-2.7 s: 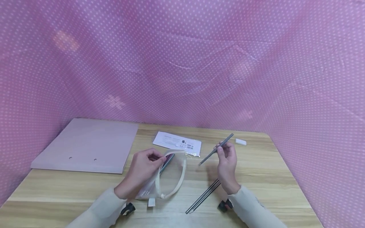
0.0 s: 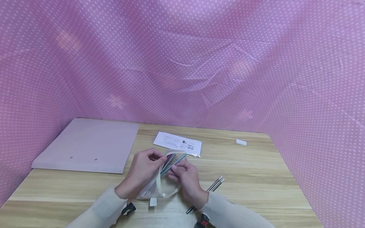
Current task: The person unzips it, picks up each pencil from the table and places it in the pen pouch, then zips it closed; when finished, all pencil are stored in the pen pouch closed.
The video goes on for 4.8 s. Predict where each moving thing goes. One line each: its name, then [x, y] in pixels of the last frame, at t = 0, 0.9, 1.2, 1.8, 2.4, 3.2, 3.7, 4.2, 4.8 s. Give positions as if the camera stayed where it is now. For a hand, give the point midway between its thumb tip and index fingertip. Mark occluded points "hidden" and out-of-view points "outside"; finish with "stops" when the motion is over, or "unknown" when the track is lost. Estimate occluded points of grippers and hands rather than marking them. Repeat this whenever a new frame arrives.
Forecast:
teal pencil: [169, 169] [161, 173] hidden hidden hidden hidden hidden hidden hidden
dark pencil: [210, 188] [210, 188] [210, 188] [210, 188] [210, 188] [210, 188] [202, 198] [196, 191] [194, 183]
right hand: [170, 166] [166, 168] [168, 167] [182, 163] [196, 160] [196, 198] [196, 198] [196, 195] [192, 186]

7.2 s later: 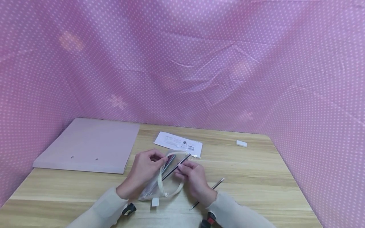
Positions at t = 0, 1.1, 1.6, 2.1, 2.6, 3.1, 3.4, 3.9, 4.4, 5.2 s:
dark pencil: [172, 171] [162, 173] hidden hidden hidden hidden hidden hidden hidden hidden
black striped pencil with eraser tip: [213, 187] [213, 187] [213, 187] [213, 187] [213, 187] [205, 196] [206, 198] [200, 204] [203, 185] [187, 162]
right hand: [175, 165] [171, 163] [182, 160] [202, 155] [194, 186] [197, 202] [198, 203] [196, 201] [196, 166] [196, 154]

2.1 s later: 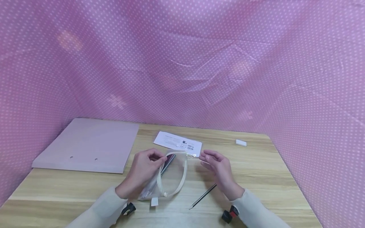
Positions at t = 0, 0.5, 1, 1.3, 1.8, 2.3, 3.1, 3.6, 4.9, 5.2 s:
black striped pencil with eraser tip: [206, 193] [206, 193] [204, 197] [205, 199] [198, 205] [202, 186] [186, 162] [174, 172] [160, 176] hidden
right hand: [202, 154] [193, 185] [196, 201] [198, 203] [196, 201] [195, 165] [195, 154] [183, 161] [174, 161] [176, 158]

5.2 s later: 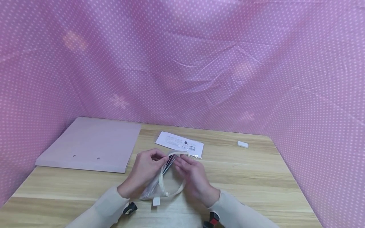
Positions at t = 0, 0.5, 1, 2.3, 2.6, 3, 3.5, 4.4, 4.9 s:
translucent mesh pen pouch: [167, 176] [167, 176] [167, 176] [168, 180] [174, 188] [181, 191] [181, 188] [175, 176] [173, 173]
left hand: [166, 158] [166, 158] [166, 158] [181, 150] [184, 153] [183, 152] [180, 149] [167, 139] [163, 136]
right hand: [178, 158] [183, 157] [186, 156] [187, 150] [187, 149] [185, 151] [183, 155] [188, 178] [191, 185]

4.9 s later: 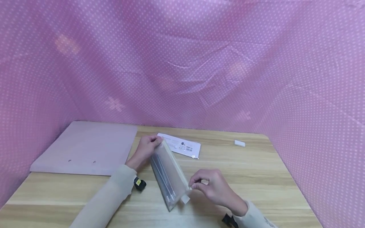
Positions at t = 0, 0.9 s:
translucent mesh pen pouch: [170, 174] [179, 170]
left hand: [160, 138] [153, 144]
right hand: [188, 186] [204, 170]

